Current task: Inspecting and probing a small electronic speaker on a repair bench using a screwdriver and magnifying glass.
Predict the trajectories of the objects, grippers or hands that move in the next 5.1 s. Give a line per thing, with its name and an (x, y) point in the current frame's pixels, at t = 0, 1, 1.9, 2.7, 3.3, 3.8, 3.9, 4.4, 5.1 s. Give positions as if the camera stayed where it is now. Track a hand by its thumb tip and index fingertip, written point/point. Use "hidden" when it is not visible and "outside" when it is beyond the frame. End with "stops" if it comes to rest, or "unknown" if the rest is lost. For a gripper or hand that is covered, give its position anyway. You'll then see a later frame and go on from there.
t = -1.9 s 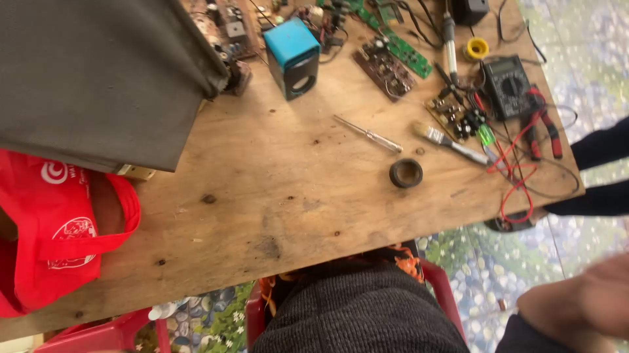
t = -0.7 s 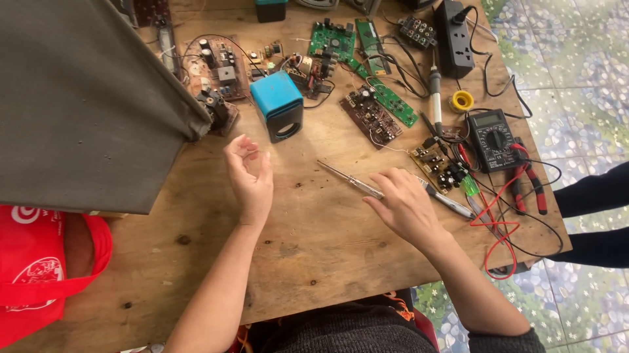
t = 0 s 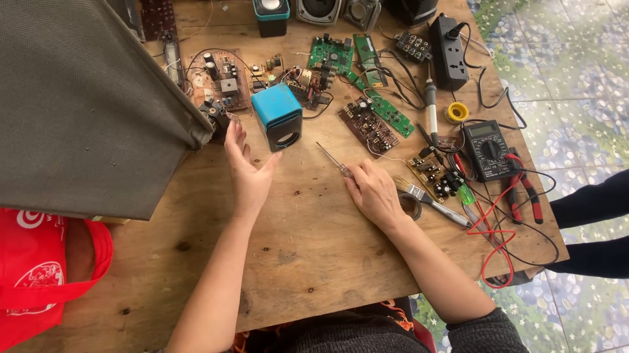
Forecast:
blue and black mini speaker: (277, 117) (267, 137) (265, 139) (265, 137) (266, 137) (265, 138) (265, 137) (266, 140) (240, 167)
left hand: (281, 156)/(232, 123) (286, 160)/(244, 121) (283, 161)/(242, 125) (283, 160)/(243, 123) (283, 159)/(243, 122) (284, 160)/(243, 123) (284, 160)/(243, 123) (286, 162)/(252, 125) (255, 175)/(234, 146)
right hand: (346, 180)/(347, 169) (346, 179)/(348, 169) (553, 324)/(563, 324) (341, 250)/(322, 247) (334, 257)/(316, 251) (333, 257)/(317, 254) (333, 257)/(317, 253) (362, 186)/(364, 169) (360, 185)/(361, 174)

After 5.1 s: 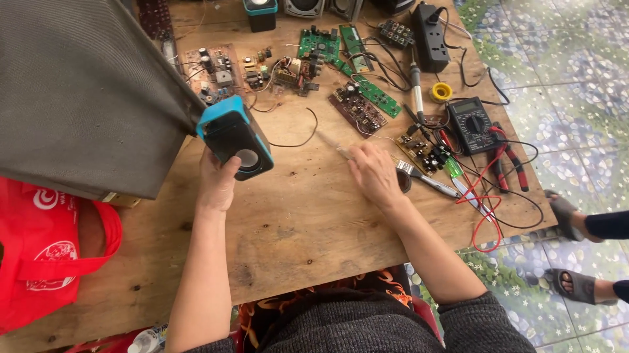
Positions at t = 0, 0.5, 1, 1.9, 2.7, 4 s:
blue and black mini speaker: (235, 138) (268, 154) (268, 155) (245, 159) (245, 159) (279, 149)
clear-handled screwdriver: (340, 150) (363, 142) stops
large gray cloth-covered box: (84, 98) (84, 98) (84, 98) (36, 81) (10, 85) (167, 140)
left hand: (250, 153)/(230, 128) (285, 176)/(269, 142) (293, 179)/(260, 137) (123, 163)/(22, 182) (108, 162)/(16, 184) (293, 181)/(259, 120)
right hand: (351, 163)/(352, 152) (356, 152)/(358, 138) (303, 166)/(306, 126) (135, 117)/(137, 40) (133, 110)/(142, 48) (323, 151)/(317, 136)

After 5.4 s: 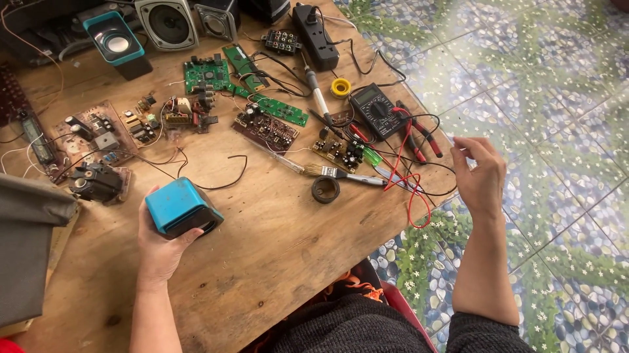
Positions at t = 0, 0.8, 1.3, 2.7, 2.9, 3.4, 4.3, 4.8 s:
blue and black mini speaker: (183, 209) (184, 209) (172, 215) (140, 229) (145, 227) (138, 231) (144, 226) (138, 225)
thin steel knife blade: (392, 176) (395, 178) (392, 178) (396, 174) (397, 174) (400, 174) (409, 184) (462, 178)
left hand: (209, 230)/(157, 189) (198, 228)/(156, 190) (198, 230)/(158, 189) (127, 237)/(155, 194) (124, 232)/(158, 194) (118, 224)/(149, 196) (122, 224)/(150, 196) (115, 220)/(139, 194)
right hand: (452, 150)/(451, 141) (421, 191)/(423, 188) (415, 193)/(416, 187) (420, 188)/(423, 187) (419, 189)/(424, 184) (423, 187)/(428, 189) (426, 198)/(439, 204) (466, 183)/(462, 181)

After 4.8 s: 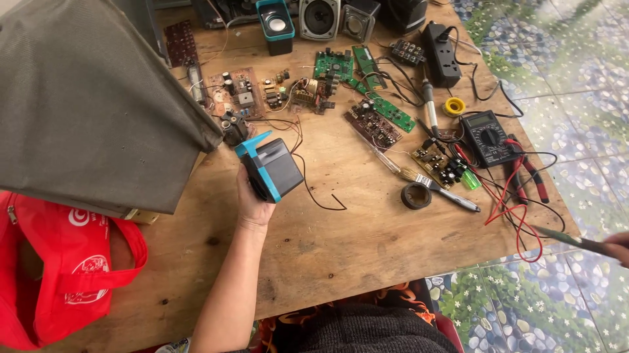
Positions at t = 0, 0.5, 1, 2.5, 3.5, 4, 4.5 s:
blue and black mini speaker: (269, 169) (276, 171) (275, 170) (284, 175) (286, 172) (284, 173) (279, 171)
thin steel knife blade: (556, 235) (474, 225) (285, 200) (284, 192) (295, 192) (293, 192) (310, 194)
left hand: (243, 161)/(263, 147) (246, 162)/(266, 148) (241, 160)/(265, 146) (255, 163)/(278, 153) (263, 167)/(282, 156) (258, 164)/(278, 152) (255, 159)/(274, 151)
right hand: (558, 242)/(554, 239) (509, 219)/(502, 212) (320, 220)/(311, 214) (310, 210)/(305, 202) (315, 213)/(308, 203) (314, 213)/(307, 203) (335, 215)/(331, 205)

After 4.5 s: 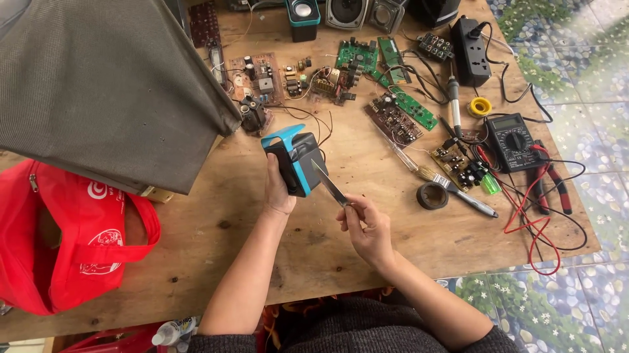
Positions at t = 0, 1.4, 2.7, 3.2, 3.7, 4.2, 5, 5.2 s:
thin steel knife blade: (331, 186) (328, 174) (382, 152) (376, 155) stops
strip of black tape: (305, 149) (320, 147) (301, 148) (306, 150) (314, 152) (320, 155) stops
left hand: (272, 147)/(291, 140) (294, 133)/(308, 145) (267, 147)/(291, 139) (271, 149)/(289, 139) (285, 151)/(292, 141) (297, 157)/(289, 138) (324, 180)/(289, 130) (329, 184)/(290, 128)
right hand: (349, 210)/(345, 199) (332, 193)/(335, 201) (391, 166)/(395, 165) (356, 169)/(356, 156) (307, 159)/(310, 162) (320, 157)/(322, 162) stops

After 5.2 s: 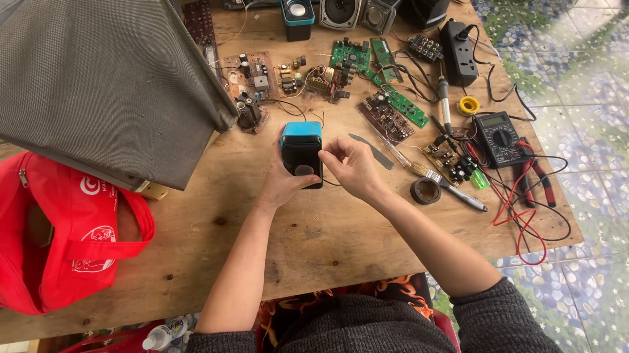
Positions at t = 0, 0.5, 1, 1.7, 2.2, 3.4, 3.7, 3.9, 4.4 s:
blue and black mini speaker: (302, 155) (303, 154) (307, 147) (323, 165) (344, 172) (287, 148) (285, 144) (292, 145) (303, 153)
strip of black tape: (316, 154) (310, 155) (294, 161) (298, 149) (314, 110) (525, 32) (537, 111) (536, 174) (589, 271)
left hand: (327, 179)/(288, 124) (326, 171)/(292, 129) (321, 175)/(293, 130) (341, 179)/(312, 144) (346, 201)/(312, 141) (297, 159)/(283, 134) (306, 161)/(268, 130) (313, 165)/(267, 123) (317, 180)/(263, 134)
right hand: (321, 154)/(324, 155) (318, 161)/(318, 162) (297, 174)/(299, 173) (258, 119)/(261, 124) (310, 64)/(322, 72) (560, 13)/(555, 20) (602, 92)/(606, 99) outside outside

